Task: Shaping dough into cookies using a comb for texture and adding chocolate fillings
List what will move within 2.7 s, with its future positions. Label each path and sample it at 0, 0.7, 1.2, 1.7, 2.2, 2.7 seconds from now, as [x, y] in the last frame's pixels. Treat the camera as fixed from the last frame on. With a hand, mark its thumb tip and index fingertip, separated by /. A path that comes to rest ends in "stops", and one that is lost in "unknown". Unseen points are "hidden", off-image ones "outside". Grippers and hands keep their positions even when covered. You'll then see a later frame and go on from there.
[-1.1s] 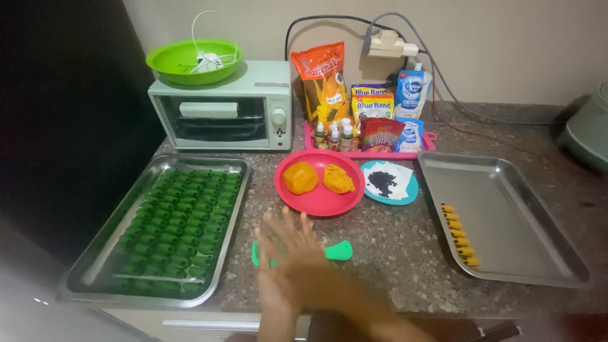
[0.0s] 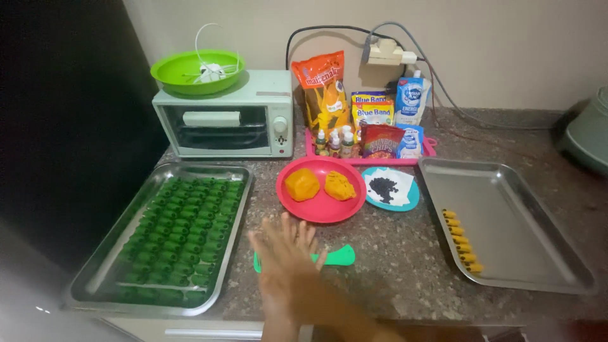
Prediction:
green plastic comb: [304, 258] [285, 259] [267, 242] [287, 251] [307, 258] [318, 264]
left hand: [303, 252]/[305, 220] [249, 258]/[273, 223] [240, 265]/[248, 208] [245, 257]/[269, 223] [261, 259]/[291, 227] [279, 265]/[303, 238]
right hand: [256, 257]/[256, 221] [290, 224]/[298, 191] [291, 220]/[301, 191] [309, 261]/[303, 251] [297, 271]/[290, 265] [289, 233]/[283, 211]

